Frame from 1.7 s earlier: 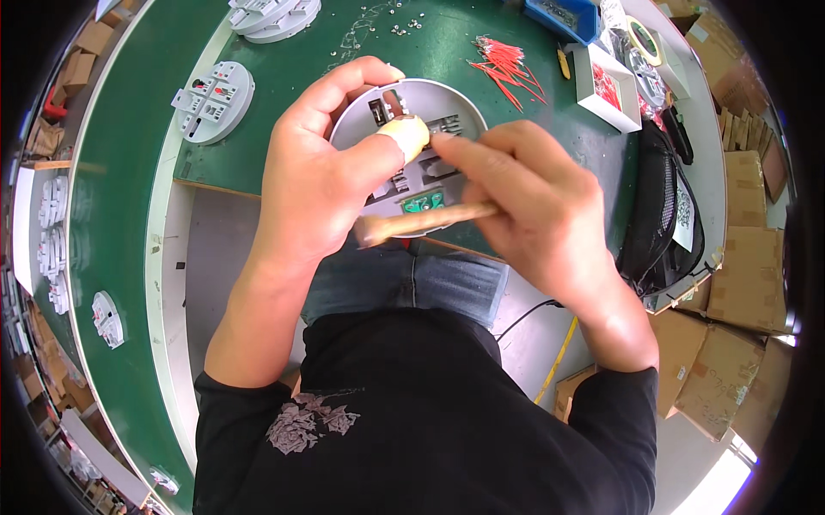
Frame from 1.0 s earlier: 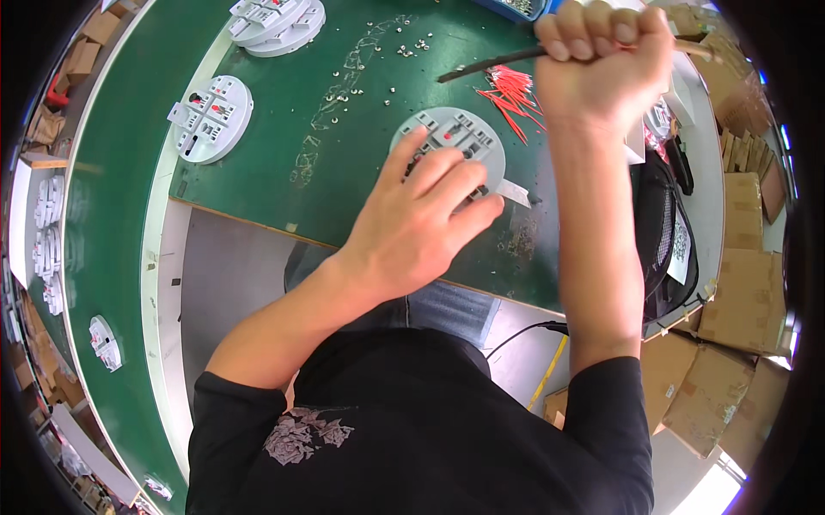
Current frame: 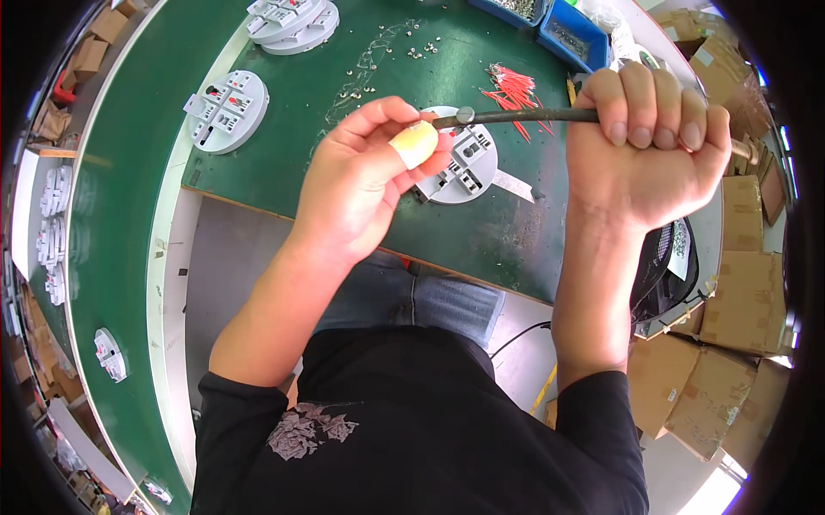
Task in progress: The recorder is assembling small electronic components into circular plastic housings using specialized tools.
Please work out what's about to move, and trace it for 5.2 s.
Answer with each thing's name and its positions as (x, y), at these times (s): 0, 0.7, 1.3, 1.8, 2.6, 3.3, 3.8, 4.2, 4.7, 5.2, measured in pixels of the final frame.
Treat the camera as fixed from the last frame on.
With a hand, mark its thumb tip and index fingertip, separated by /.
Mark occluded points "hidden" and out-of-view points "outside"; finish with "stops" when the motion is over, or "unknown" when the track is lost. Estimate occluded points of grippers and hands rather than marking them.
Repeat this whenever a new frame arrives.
long tool with tape-wrapped handle: (612, 118) (612, 111) (543, 78) (547, 85) (559, 190) (548, 193) (525, 186) (536, 167) stops
round grey plastic housing: (450, 154) (432, 152) (445, 155) (452, 152) (422, 194) (412, 178) (404, 167) (404, 164) (411, 167) (415, 163)
short red wire: hidden hidden hidden hidden (441, 165) (438, 182) (417, 166) hidden hidden hidden
left hand: (420, 133)/(421, 109) (451, 202)/(455, 105) (468, 204)/(452, 112) (484, 197)/(460, 106) (348, 245)/(407, 82) (370, 207)/(395, 78) (350, 184)/(383, 78) (373, 191)/(382, 70) (383, 209)/(388, 76) (404, 221)/(396, 89)
right hand: (717, 109)/(685, 152) (703, 97)/(667, 122) (638, 26)/(569, 92) (702, 27)/(631, 75) (473, 132)/(472, 124) (468, 139)/(461, 125) (436, 166)/(423, 150) (439, 155)/(448, 122) (443, 153)/(477, 126) (440, 158)/(483, 137)

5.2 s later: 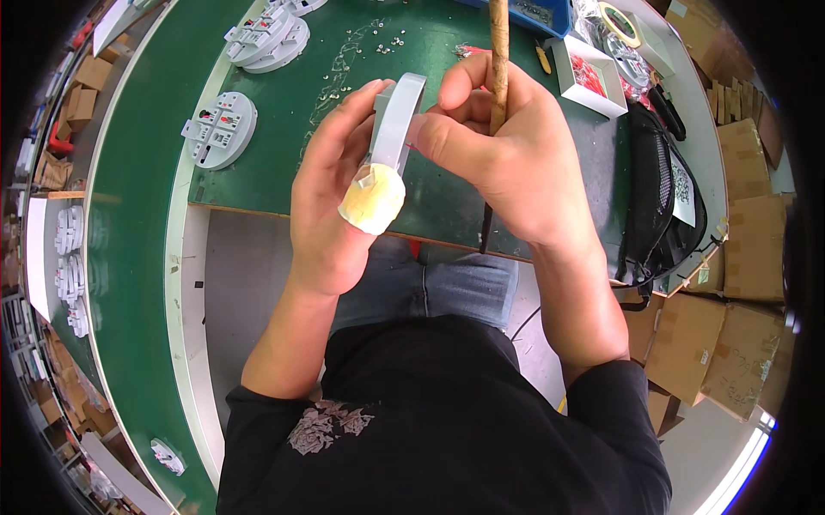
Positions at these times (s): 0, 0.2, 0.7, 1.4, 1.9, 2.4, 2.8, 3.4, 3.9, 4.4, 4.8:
long tool with tape-wrapped handle: (498, 116) (498, 115) (508, 141) (472, 143) (475, 135) (457, 159) (411, 191) (396, 199) (509, 81) (521, 81) (547, 81)
round grey plastic housing: (396, 139) (402, 137) (389, 130) (382, 138) (384, 162) (337, 163) (347, 158) (337, 146) (120, 243) (124, 295) (124, 295)
round grey plastic housing: (222, 130) (222, 130) (222, 130) (222, 130) (222, 130) (222, 130) (222, 130) (222, 130) (222, 130) (223, 142) (214, 180)
short red wire: hidden hidden (398, 101) (392, 120) (394, 142) (342, 146) hidden hidden hidden hidden hidden
left hand: (388, 177)/(370, 82) (402, 177)/(378, 84) (338, 146)/(354, 69) (337, 167)/(349, 68) (343, 151)/(360, 89) (276, 137)/(325, 103) (318, 141)/(311, 110) (292, 149)/(302, 117) (111, 225)/(106, 214) (240, 178)/(223, 116) (202, 204)/(189, 152)
right hand: (414, 130)/(447, 106) (416, 129)/(446, 105) (420, 131)/(416, 103) (405, 126)/(400, 102) (396, 155)/(396, 128) (407, 170)/(387, 147) (398, 188)/(359, 146) (401, 179)/(364, 150) (490, 97)/(501, 94) (500, 82)/(510, 84) (504, 76)/(505, 73)

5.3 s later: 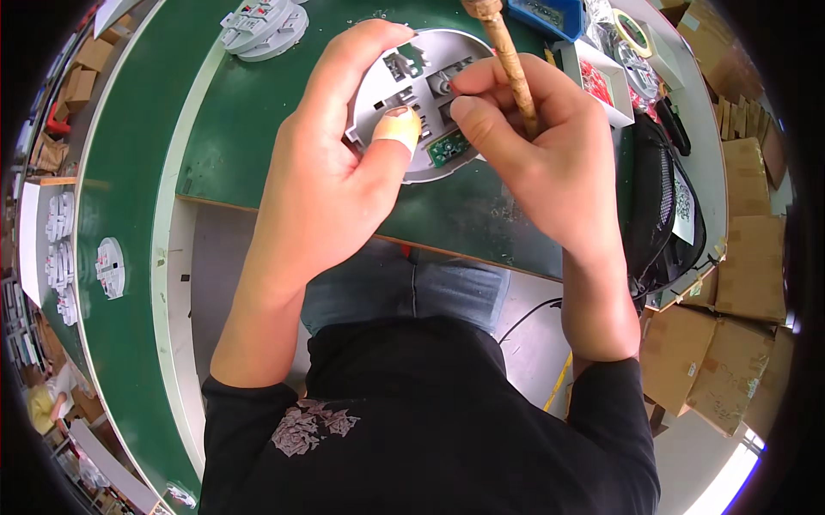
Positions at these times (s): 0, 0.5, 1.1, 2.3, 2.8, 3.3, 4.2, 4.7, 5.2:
long tool with tape-wrapped handle: (526, 109) (522, 116) (532, 65) (504, 138) (573, 13) (567, 16) (580, 19) outside (559, 3)
round grey plastic housing: (423, 107) (426, 116) (443, 144) (443, 97) (471, 101) (479, 96) (440, 85) (425, 72) (480, 87)
short red wire: (450, 88) (465, 106) (481, 125) hidden hidden hidden hidden hidden hidden
left hand: (394, 125)/(397, 36) (402, 126)/(440, 59) (431, 140)/(455, 82) (420, 72)/(415, 42) (484, 158)/(503, 144) (426, 74)/(431, 46) (463, 130)/(457, 46) (448, 121)/(439, 42) (504, 132)/(492, 52)
right hand: (462, 109)/(466, 91) (482, 125)/(486, 103) (494, 93)/(518, 91) (499, 114)/(484, 87) outside/(613, 10) outside/(613, 10) outside outside outside

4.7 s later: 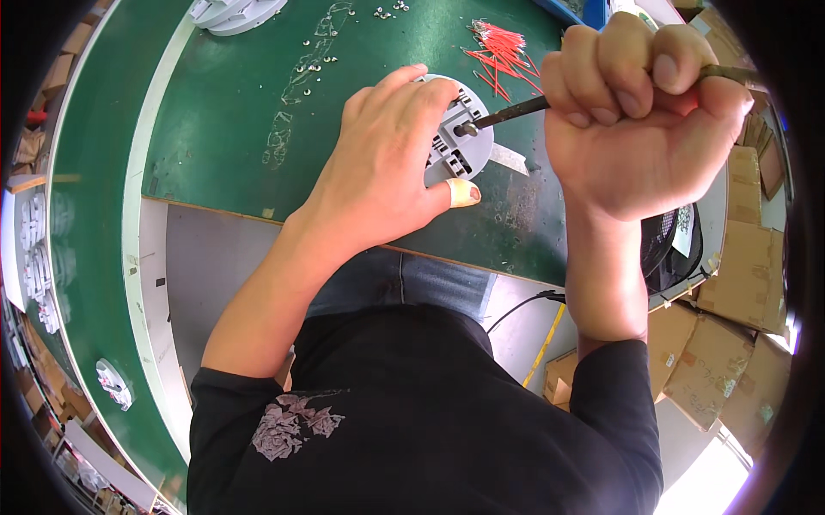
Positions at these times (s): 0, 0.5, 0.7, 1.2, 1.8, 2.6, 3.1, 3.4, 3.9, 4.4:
long tool with tape-wrapped handle: (619, 88) (639, 93) (668, 104) (561, 124) (563, 138) (585, 134) (577, 145) (562, 145) (570, 144) (542, 146)
round grey plastic housing: (441, 130) (500, 137) (506, 134) (526, 127) (521, 136) (558, 137) (594, 140) (580, 151) (507, 162) (469, 142)
short red wire: hidden hidden hidden (499, 90) (493, 106) (509, 109) (519, 112) (497, 121) (459, 138) (402, 125)
left hand: (464, 187)/(460, 92) (518, 187)/(512, 95) (520, 177)/(512, 89) (479, 130)/(466, 61) (466, 136)/(446, 71) (509, 150)/(470, 57) (519, 136)/(493, 61) (508, 144)/(496, 68) (426, 144)/(438, 81) (377, 156)/(371, 60)
right hand: (750, 101)/(659, 89) (711, 78)/(642, 90) (746, 99)/(690, 99) (510, 84)/(501, 100) (502, 115)/(501, 98) (515, 113)/(516, 107) (529, 124)/(530, 115) (521, 121)/(524, 113) (514, 137)/(504, 119) (546, 152)/(522, 125)

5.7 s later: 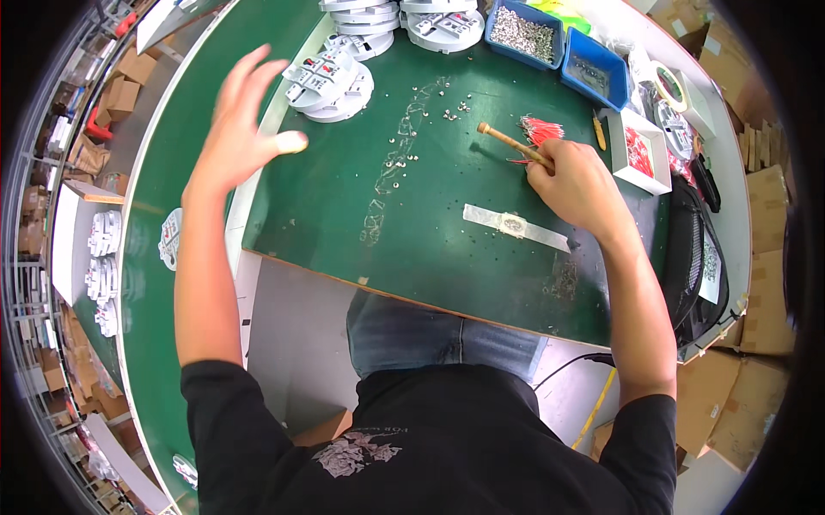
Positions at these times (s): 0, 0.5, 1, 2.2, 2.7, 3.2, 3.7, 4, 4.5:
long tool with tape-wrapped handle: (539, 158) (568, 156) (572, 172) (532, 252) (575, 219) (539, 323) (662, 143) (550, 102) (543, 119)
round grey plastic housing: (321, 80) (312, 82) (324, 105) (473, 232) (490, 237) (478, 254) (468, 193) (486, 214) (476, 220)
short red wire: hidden hidden hidden (496, 200) (515, 224) hidden hidden hidden hidden
left hand: (289, 132)/(273, 67) (294, 102)/(289, 65) (341, 134)/(316, 78) (468, 233)/(474, 162) (476, 235)/(498, 178) (477, 235)/(472, 179) (474, 235)/(479, 201) (516, 270)/(521, 256) (419, 196)/(411, 168)
right hand: (538, 163)/(549, 165) (546, 160)/(550, 158) (556, 178)/(553, 170) (522, 227)/(517, 205) (536, 232)/(527, 206) (542, 265)/(519, 245) (689, 77)/(662, 87) (587, 43)/(572, 81) (581, 51)/(570, 87)

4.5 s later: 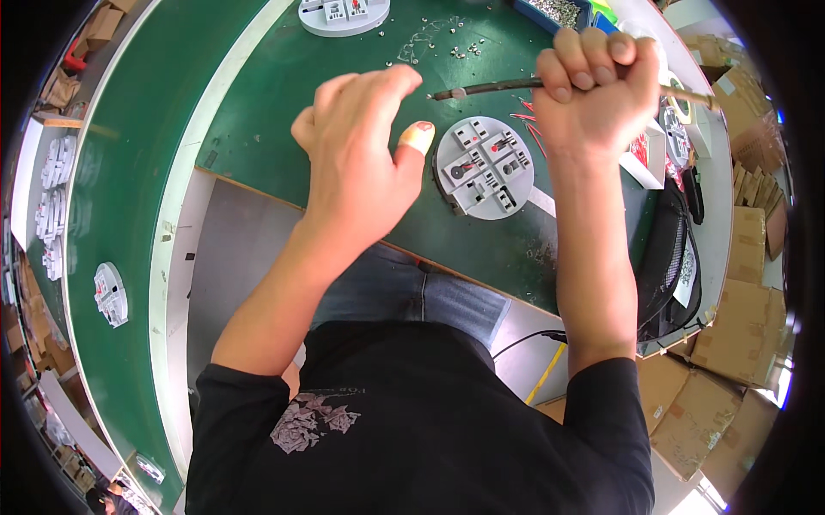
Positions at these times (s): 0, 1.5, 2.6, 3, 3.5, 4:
long tool with tape-wrapped handle: (580, 82) (647, 138) (587, 163) (552, 128) (553, 149) (565, 138)
round grey plastic housing: (483, 167) (493, 160) (456, 111) (462, 125) (451, 121) (456, 119)
short red wire: hidden hidden (471, 82) (464, 96) (455, 114) hidden
left hand: (420, 128)/(423, 93) (504, 213)/(516, 125) (466, 121)/(461, 69) (455, 144)/(436, 64) (405, 113)/(419, 51) (448, 143)/(450, 58)
right hand: (638, 37)/(620, 63) (747, 154)/(681, 130) (560, 86)/(545, 103) (487, 89)/(490, 87) (478, 130)/(466, 108) (479, 113)/(476, 99)

